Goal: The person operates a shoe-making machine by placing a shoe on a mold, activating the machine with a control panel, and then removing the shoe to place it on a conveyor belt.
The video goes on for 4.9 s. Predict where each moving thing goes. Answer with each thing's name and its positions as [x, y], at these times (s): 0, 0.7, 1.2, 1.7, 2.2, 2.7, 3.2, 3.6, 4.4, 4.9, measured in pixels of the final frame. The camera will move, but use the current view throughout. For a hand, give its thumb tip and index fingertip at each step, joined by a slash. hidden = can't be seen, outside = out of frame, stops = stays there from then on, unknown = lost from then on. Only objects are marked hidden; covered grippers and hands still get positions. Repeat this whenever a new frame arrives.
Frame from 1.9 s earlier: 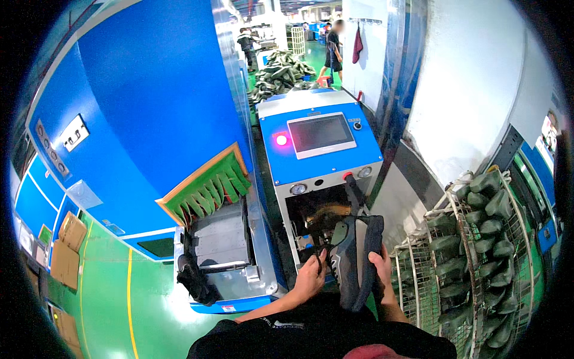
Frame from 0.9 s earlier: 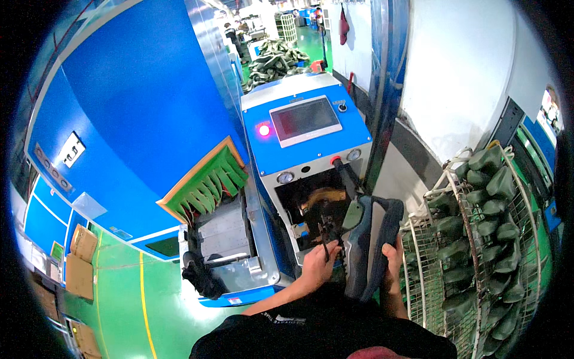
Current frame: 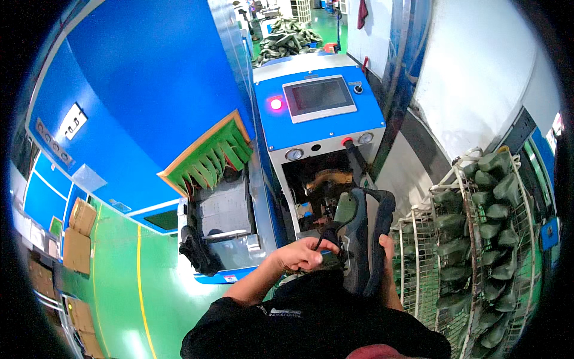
black and grey sneaker: [365, 240] [363, 244] [363, 227] [353, 214] [345, 209] [343, 207] [353, 237] [335, 294] [321, 285] [312, 292]
green shoe last: [345, 208] [344, 220] [343, 206] [329, 199] [332, 199] [335, 198] [339, 198] [339, 198] [379, 303] hidden
left hand: [322, 259]/[338, 252] [312, 224]/[319, 221] [334, 241]/[336, 235] [337, 227]/[344, 229] [327, 243]/[334, 250] [312, 250]/[317, 257] [325, 237]/[337, 250] [323, 266]/[327, 275] [307, 277]/[302, 278] [292, 291]/[287, 292]
right hand: [378, 234]/[373, 225] [378, 235]/[370, 225] [374, 212]/[383, 200] [339, 204]/[350, 173] [334, 196]/[346, 166] [335, 200]/[348, 171] [349, 262]/[368, 237] [350, 275]/[375, 250] [368, 311]/[382, 311] [407, 292]/[414, 297]

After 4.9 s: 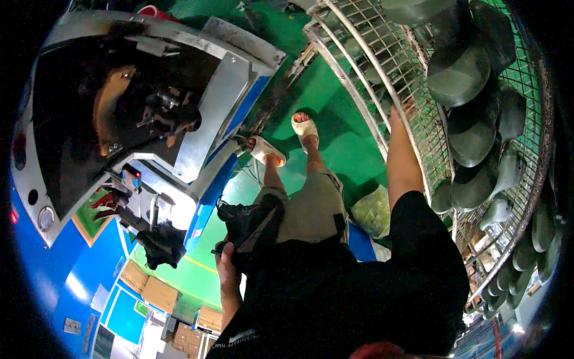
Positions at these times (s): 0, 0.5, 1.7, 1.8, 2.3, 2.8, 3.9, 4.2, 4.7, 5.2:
black and grey sneaker: [251, 226] [197, 271] [274, 321] [292, 333] [332, 335] hidden hidden hidden hidden hidden
black and grey sneaker: [162, 245] [162, 245] [284, 325] [303, 337] [338, 341] hidden hidden hidden hidden hidden
black and grey sneaker: [114, 176] [114, 176] [114, 176] [114, 176] [114, 176] [114, 176] [122, 169] [142, 203] [135, 251] [146, 238]
green shoe last: hidden hidden hidden hidden hidden hidden [109, 166] [119, 202] [103, 269] [83, 241]
left hand: [231, 245]/[232, 237] [195, 281]/[194, 267] [287, 315]/[290, 317] [309, 328]/[312, 330] [277, 265]/[279, 263] [147, 194]/[140, 187] [124, 169]/[123, 177] [140, 215]/[142, 207] [152, 276]/[149, 254] [86, 273]/[83, 261]
right hand: [390, 99]/[403, 102] [341, 139]/[343, 141] [267, 130]/[263, 118] [260, 132]/[256, 120] [197, 156]/[197, 143] [39, 223]/[25, 211] [47, 225]/[27, 203] [51, 222]/[35, 213] [120, 285]/[101, 210] [138, 261]/[134, 154]

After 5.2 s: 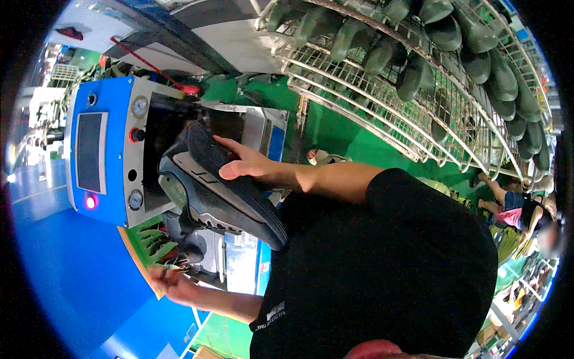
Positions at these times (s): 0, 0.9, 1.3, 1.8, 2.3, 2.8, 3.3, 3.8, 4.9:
black and grey sneaker: [222, 190] [236, 185] [229, 193] [242, 191] [273, 156] [230, 142] [229, 149] [225, 159] [281, 194]
green shoe last: [173, 190] [203, 157] [190, 179] [203, 182] [241, 138] [212, 145] hidden hidden [217, 161]
left hand: [153, 277]/[151, 266] [213, 220]/[210, 219] [219, 217]/[215, 215] [248, 234]/[245, 229] [256, 188]/[252, 182] [248, 171]/[253, 163] [250, 160]/[256, 153] [245, 190]/[251, 185] [236, 201]/[263, 186]
right hand: [220, 175]/[215, 142] [234, 148]/[233, 136] [217, 184]/[214, 141] [240, 161]/[228, 158] [272, 117]/[262, 131] [213, 133]/[210, 95] [210, 166]/[185, 127] [196, 171]/[179, 136] [299, 221]/[264, 200]

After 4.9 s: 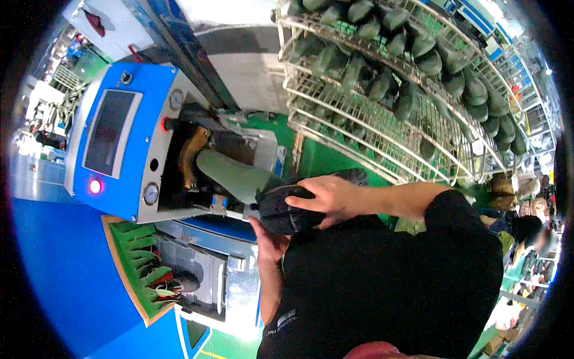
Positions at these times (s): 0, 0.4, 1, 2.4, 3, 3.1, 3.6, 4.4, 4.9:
black and grey sneaker: [300, 205] [306, 224] [302, 232] [245, 293] [232, 316] stops
green shoe last: [233, 175] [240, 182] [353, 185] hidden hidden hidden hidden hidden hidden
black and grey sneaker: [184, 282] [184, 282] [184, 282] [184, 282] [184, 282] [184, 282] [187, 277] [225, 275] [233, 278]
left hand: [251, 215]/[277, 203] [281, 227]/[287, 222] [290, 241]/[282, 232] [257, 325]/[246, 318] [231, 298]/[221, 303] [212, 285]/[203, 294] [194, 271]/[186, 285] [255, 269]/[240, 290] [224, 274]/[220, 295]
right hand: [321, 226]/[291, 202] [252, 198]/[253, 175] [353, 196]/[362, 180] [310, 168]/[307, 166] [154, 202]/[138, 185] [153, 206]/[137, 189] [171, 208]/[150, 191] [165, 211]/[147, 200] [290, 175]/[289, 175]

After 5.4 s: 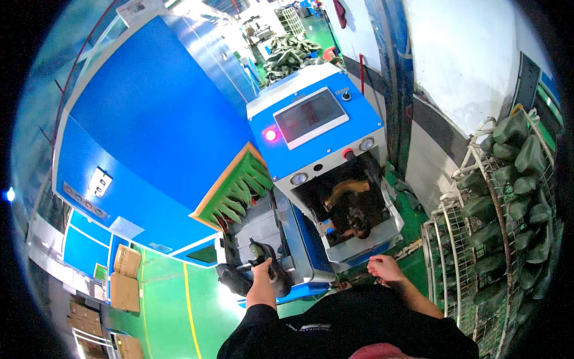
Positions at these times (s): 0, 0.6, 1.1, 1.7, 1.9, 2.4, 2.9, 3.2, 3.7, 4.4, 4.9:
black and grey sneaker: [271, 269] [273, 273] [278, 277] [344, 245] [367, 252] [382, 253] [370, 255] [362, 256] [361, 257] [372, 252] [377, 260]
green shoe last: [257, 250] [260, 259] [260, 263] [314, 227] [344, 223] [353, 224] [338, 228] [328, 231] [324, 232] [339, 228] [350, 232]
left hand: [268, 261]/[253, 266] [275, 266]/[259, 271] [271, 275]/[269, 275] [277, 258]/[301, 245] [259, 250]/[270, 249] [342, 256]/[337, 245] [327, 259]/[331, 254] [297, 251]/[307, 257] [330, 260]/[331, 252] [346, 257]/[344, 252] [355, 286]/[359, 284]
right hand: [369, 262]/[367, 262] [375, 263]/[374, 263] [357, 252]/[358, 243] [364, 229]/[348, 219] [389, 234]/[369, 230] [396, 241]/[385, 233] [378, 237]/[381, 223] [370, 238]/[375, 219] [365, 240]/[373, 217] [376, 240]/[386, 216] [393, 239]/[379, 240]

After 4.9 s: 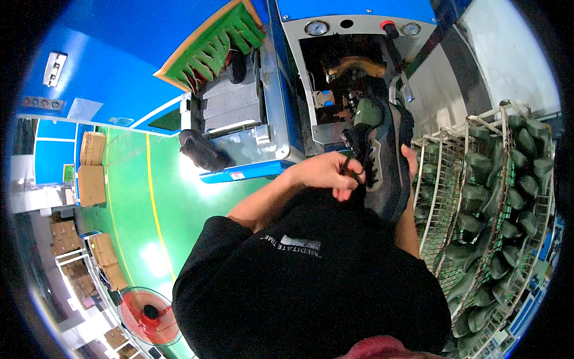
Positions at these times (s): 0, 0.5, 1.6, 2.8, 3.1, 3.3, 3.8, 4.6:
black and grey sneaker: [384, 160] [399, 156] [374, 112] [372, 111] [369, 111] [365, 114] [382, 146] [347, 199]
green shoe last: [368, 113] [374, 109] hidden hidden hidden hidden [360, 92] [360, 92]
left hand: [353, 182]/[357, 180] [355, 135]/[354, 154] [341, 135]/[350, 140] [335, 127]/[332, 125] [388, 68]/[381, 61] [391, 67]/[377, 66] [380, 115]/[369, 106] [347, 172]/[355, 185]
right hand: [405, 144]/[388, 137] [413, 146]/[406, 139] [363, 101]/[378, 67] [361, 109]/[386, 81] [350, 101]/[391, 87] [350, 99]/[392, 88] [362, 156]/[402, 142] [379, 186]/[399, 168]

